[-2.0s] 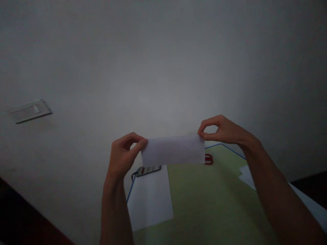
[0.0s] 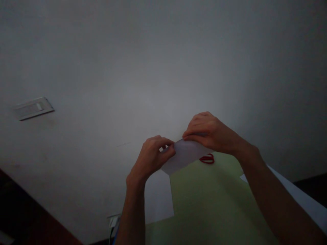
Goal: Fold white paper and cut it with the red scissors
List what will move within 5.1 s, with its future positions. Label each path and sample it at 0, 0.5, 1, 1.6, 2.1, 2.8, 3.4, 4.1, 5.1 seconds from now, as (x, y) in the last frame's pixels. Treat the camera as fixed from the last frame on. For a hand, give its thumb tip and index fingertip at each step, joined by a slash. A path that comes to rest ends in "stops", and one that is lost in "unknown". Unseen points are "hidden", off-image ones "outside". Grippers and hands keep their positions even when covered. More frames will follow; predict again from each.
folded white paper: (184, 152) (196, 144) (192, 122) (175, 141) (177, 137) (175, 135) (180, 142) (168, 140) (168, 131)
left hand: (171, 148)/(175, 149) (164, 149)/(169, 152) (149, 130)/(154, 134) (165, 135)/(164, 142) (169, 138)/(167, 143) (169, 136)/(165, 140) (170, 139)/(169, 129) (160, 136)/(159, 138) (165, 128)/(160, 122)
right hand: (185, 137)/(184, 141) (200, 131)/(198, 132) (206, 112)/(206, 112) (184, 131)/(181, 124) (183, 133)/(184, 119) (185, 132)/(185, 115) (187, 129)/(184, 131) (171, 159)/(162, 127) (174, 128)/(172, 132)

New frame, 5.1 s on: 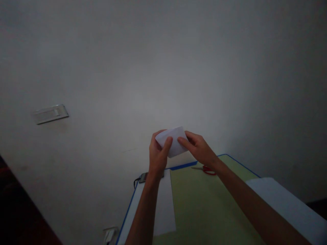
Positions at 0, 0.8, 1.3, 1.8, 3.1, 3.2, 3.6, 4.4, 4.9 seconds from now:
folded white paper: (173, 141) (173, 142) (173, 141) (172, 142) (173, 147) (173, 146) (170, 148) (173, 147) (175, 144)
left hand: (170, 138)/(165, 132) (170, 137)/(164, 133) (170, 137)/(164, 134) (169, 136)/(164, 134) (155, 135)/(157, 151) (156, 135)/(157, 151) (152, 135)/(155, 149) (157, 133)/(159, 142) (160, 135)/(163, 142)
right hand: (178, 139)/(177, 142) (182, 133)/(176, 130) (183, 132)/(178, 126) (185, 132)/(179, 132) (186, 132)/(182, 136) (186, 132)/(181, 136) (184, 134)/(180, 138) (186, 132)/(182, 135) (190, 130)/(185, 132)

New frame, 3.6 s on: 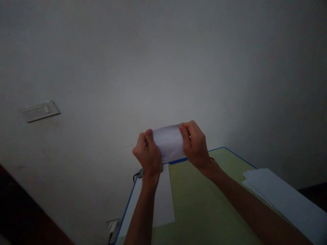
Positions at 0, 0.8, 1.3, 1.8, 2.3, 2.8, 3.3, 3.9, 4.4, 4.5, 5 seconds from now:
folded white paper: (168, 143) (171, 142) (173, 139) (180, 148) (183, 152) (179, 157) (179, 158) (183, 153) (186, 146) (186, 146) (189, 142)
left hand: (149, 130)/(153, 145) (154, 128)/(156, 138) (158, 130)/(161, 137) (174, 136)/(175, 140) (176, 141)/(176, 145) (179, 148)/(179, 153) (174, 144)/(175, 148) (171, 147)/(173, 148) (169, 146)/(169, 149) (166, 147)/(167, 148) (175, 140)/(173, 135)
right hand: (183, 128)/(179, 132) (185, 126)/(181, 129) (188, 124)/(184, 127) (180, 132)/(176, 123) (182, 135)/(182, 136) (190, 140)/(190, 143) (179, 143)/(179, 144) (179, 141)/(180, 144) (188, 134)/(189, 136) (191, 132)/(192, 134) (195, 127)/(196, 128)

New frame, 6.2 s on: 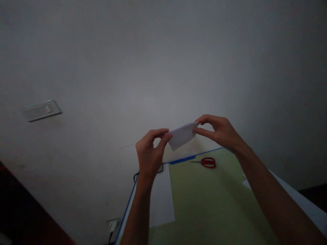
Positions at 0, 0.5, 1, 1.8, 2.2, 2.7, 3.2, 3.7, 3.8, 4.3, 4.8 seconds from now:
folded white paper: (182, 136) (184, 138) (183, 140) (168, 143) (179, 153) (176, 152) (171, 147) (174, 142) stops
left hand: (171, 136)/(168, 131) (171, 136)/(170, 134) (169, 135)/(169, 133) (154, 132)/(152, 133) (174, 140)/(173, 142) (169, 137)/(169, 139) (159, 132)/(158, 135) (158, 128)/(158, 132) (160, 128)/(160, 133) stops
right hand: (194, 130)/(193, 126) (193, 129)/(193, 127) (191, 130)/(192, 129) (193, 128)/(191, 123) (179, 139)/(179, 140) (182, 140)/(183, 142) (184, 132)/(185, 135) (182, 121)/(183, 130) (185, 122)/(185, 129) (184, 122)/(185, 131) (183, 124)/(183, 131)

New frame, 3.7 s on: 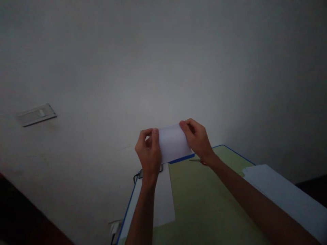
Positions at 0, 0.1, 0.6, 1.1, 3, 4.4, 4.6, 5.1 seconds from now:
folded white paper: (173, 143) (173, 143) (175, 142) (173, 144) (175, 143) (171, 142) (174, 143) (193, 189)
left hand: (156, 130)/(157, 134) (159, 130)/(159, 134) (157, 132)/(159, 135) (157, 132)/(159, 136) (155, 131)/(168, 132) (169, 138)/(167, 137) (166, 138)/(160, 135) (172, 177)/(169, 171)
right hand: (180, 123)/(182, 131) (183, 123)/(183, 130) (182, 123)/(183, 132) (181, 125)/(181, 132) (181, 125)/(183, 137) (166, 149)/(172, 124) (180, 135)/(178, 137) (196, 168)/(195, 166)

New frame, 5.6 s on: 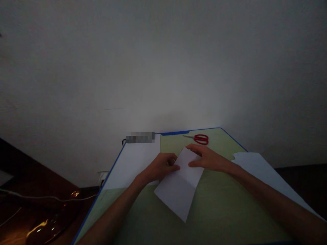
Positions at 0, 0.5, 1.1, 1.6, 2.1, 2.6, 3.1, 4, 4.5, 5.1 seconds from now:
folded white paper: (182, 182) (177, 188) (184, 169) (188, 185) (185, 186) (184, 187) (179, 179) (178, 180) (177, 178) (176, 177)
left hand: (179, 168)/(177, 167) (173, 169)/(178, 169) (176, 159)/(173, 149) (180, 164)/(179, 155) (182, 168)/(183, 149) (182, 164)/(178, 150) (178, 161)/(171, 147) (177, 158)/(173, 147) (176, 157)/(171, 147) (174, 157)/(169, 147)
right hand: (188, 165)/(183, 154) (195, 168)/(181, 170) (181, 150)/(181, 149) (178, 156)/(178, 157) (182, 150)/(182, 154) (183, 149)/(179, 149) (180, 160)/(177, 157) (181, 159)/(175, 156) (181, 161)/(178, 159) (179, 161)/(179, 163)

